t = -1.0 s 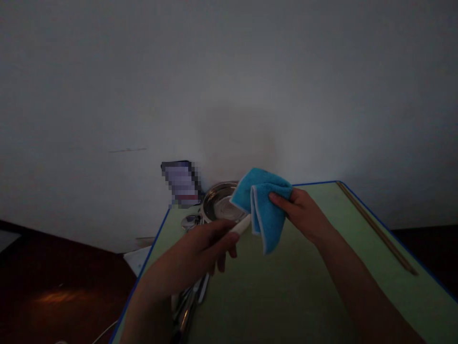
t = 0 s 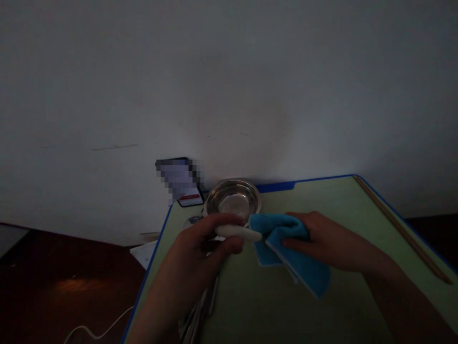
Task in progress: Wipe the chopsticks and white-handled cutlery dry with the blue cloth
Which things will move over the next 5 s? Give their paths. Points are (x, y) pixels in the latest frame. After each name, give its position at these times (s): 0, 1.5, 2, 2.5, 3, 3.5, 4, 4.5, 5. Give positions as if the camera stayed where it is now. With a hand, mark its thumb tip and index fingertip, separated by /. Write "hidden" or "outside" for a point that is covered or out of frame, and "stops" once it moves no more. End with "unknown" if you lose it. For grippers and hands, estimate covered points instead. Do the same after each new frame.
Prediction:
blue cloth: (290, 248) (306, 229) (309, 218) (307, 223) (308, 236) (283, 240) (267, 235) (272, 228) (260, 224)
white-handled fork: (250, 235) (268, 236) (262, 232) (253, 228) (243, 197) (237, 184) (225, 182) (217, 183) (230, 180)
left hand: (238, 239)/(241, 224) (258, 255)/(253, 237) (263, 254)/(252, 246) (256, 244)/(243, 249) (249, 220)/(245, 222) (259, 221)/(243, 215) (245, 217)/(232, 212) (237, 214)/(226, 211) (248, 217)/(236, 211)
right hand: (283, 243)/(276, 237) (302, 224)/(292, 214) (306, 208)/(296, 200) (309, 208)/(295, 203) (315, 197)/(305, 213) (291, 218)/(282, 197) (290, 233)/(294, 229) (305, 200)/(316, 199) (294, 204)/(288, 204)

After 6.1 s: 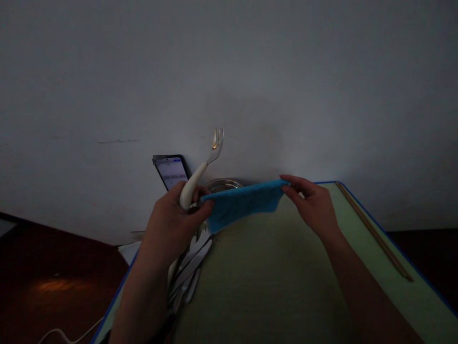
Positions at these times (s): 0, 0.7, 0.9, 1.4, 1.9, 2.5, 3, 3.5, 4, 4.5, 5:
blue cloth: (245, 202) (265, 216) (281, 198) (274, 213) (276, 225) (275, 257) (283, 239) (283, 222) (267, 247) (275, 256) (275, 259)
white-handled fork: (202, 169) (218, 180) (229, 198) (239, 216) (239, 217) (243, 226) (220, 218) (221, 221) (233, 226) (240, 232) (235, 238)
left hand: (212, 201)/(207, 197) (222, 205)/(215, 205) (225, 208)/(225, 215) (235, 223)/(236, 223) (235, 222)/(237, 221) (237, 231)/(237, 227) (210, 223)/(214, 222) (213, 225)/(215, 226) (228, 230)/(231, 226) (236, 237)/(234, 245) (229, 244)/(222, 254)
right hand: (285, 188)/(281, 178) (278, 203)/(278, 199) (285, 186)/(284, 183) (268, 211)/(256, 202) (275, 216)/(257, 202) (259, 231)/(264, 234) (282, 225)/(272, 224) (283, 208)/(280, 219) (256, 230)/(256, 233) (256, 229)/(268, 234) (274, 246)/(263, 243)

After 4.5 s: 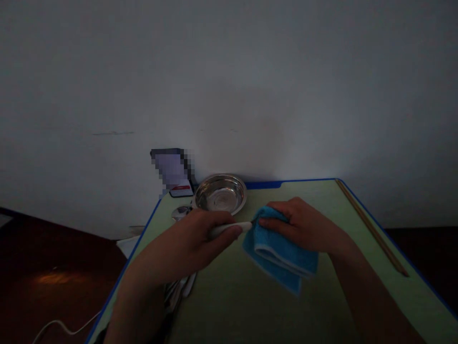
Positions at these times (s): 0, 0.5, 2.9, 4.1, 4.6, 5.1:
blue cloth: (279, 250) (279, 254) (286, 257) (298, 238) (279, 228) (277, 230)
white-handled fork: (243, 226) (239, 232) hidden (233, 230) (235, 232) (233, 233)
left hand: (241, 231)/(237, 239) (233, 238)/(225, 248) unknown
right hand: (260, 224)/(272, 229) (279, 240)/(267, 237) (274, 240)/(277, 246) (286, 215)/(291, 224) (279, 218)/(278, 230) (272, 219)/(267, 226)

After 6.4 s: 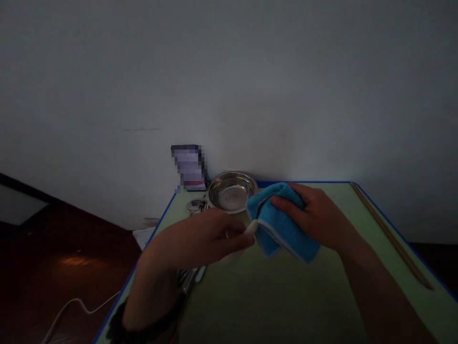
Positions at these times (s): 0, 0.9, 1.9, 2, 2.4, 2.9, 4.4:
blue cloth: (282, 222) (292, 249) (261, 266) (268, 262) (283, 267) (321, 281) (319, 277)
white-handled fork: (250, 230) (245, 259) (255, 219) (255, 216) (256, 223) (275, 237) (269, 236)
left hand: (255, 236)/(242, 255) (264, 226)/(261, 226) (255, 209)/(254, 198) (253, 209)/(250, 199) (255, 227)/(253, 236) (255, 230)/(253, 233) (248, 228)/(246, 238)
right hand: (274, 200)/(280, 207) (274, 227)/(276, 226) (256, 234)/(254, 238) (257, 228)/(253, 233) (258, 240)/(257, 235) (294, 254)/(288, 249) (293, 255)/(290, 250)

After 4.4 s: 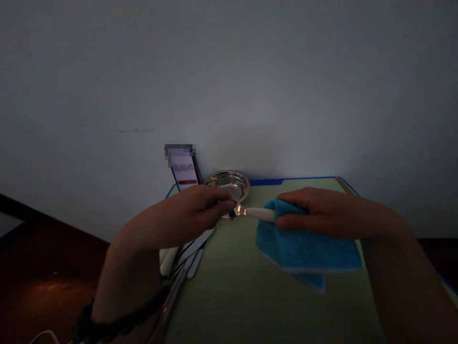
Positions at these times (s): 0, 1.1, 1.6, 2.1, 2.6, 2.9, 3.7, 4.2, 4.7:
blue cloth: (304, 245) (272, 215) (271, 228) (269, 228) (275, 233) (268, 226) (277, 192) (280, 173) (274, 187)
white-handled fork: (258, 213) (265, 184) (261, 196) (258, 191) (252, 190) (248, 182) (217, 180) (234, 194) (234, 215)
left hand: (237, 207)/(236, 220) (239, 186)/(236, 194) (250, 183)/(250, 188) (254, 187)/(252, 188) (224, 166)/(221, 171) (240, 162)/(240, 175) (232, 178)/(232, 177) (250, 199)/(252, 214) (250, 215)/(244, 233)
right hand: (279, 225)/(279, 227) (265, 182)/(262, 193) (257, 199)/(258, 208) (254, 196)/(253, 205) (259, 207)/(261, 214) (255, 201)/(255, 206) (284, 172)/(283, 185) (301, 152)/(281, 161) (281, 169)/(265, 157)

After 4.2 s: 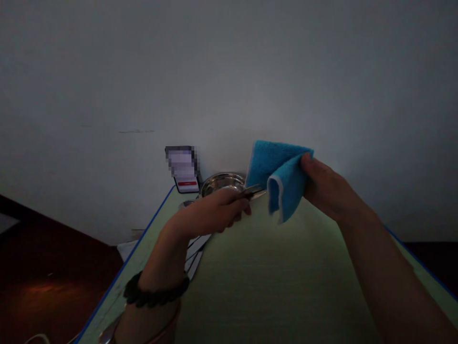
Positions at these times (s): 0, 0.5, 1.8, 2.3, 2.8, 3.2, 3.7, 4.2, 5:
blue cloth: (281, 176) (275, 190) (274, 224) (278, 229) (276, 235) (276, 238) (284, 246) (282, 239) (285, 245)
white-handled fork: (236, 196) (235, 216) (233, 225) (220, 224) (230, 221) (229, 221) (231, 220) (229, 218) (238, 220)
left hand: (252, 201)/(253, 216) (251, 216)/(245, 234) (240, 228)/(236, 239) (225, 227)/(227, 233) (236, 225)/(240, 226) (238, 225)/(241, 230) (238, 225)/(243, 226) (237, 223)/(240, 228) (244, 223)/(250, 225)
right hand: (301, 156)/(282, 164) (282, 172)/(266, 160) (265, 211)/(253, 205) (269, 212)/(278, 222) (265, 220)/(272, 230) (262, 221)/(273, 230) (267, 233)/(267, 230) (269, 224)/(275, 232) (264, 227)/(274, 236)

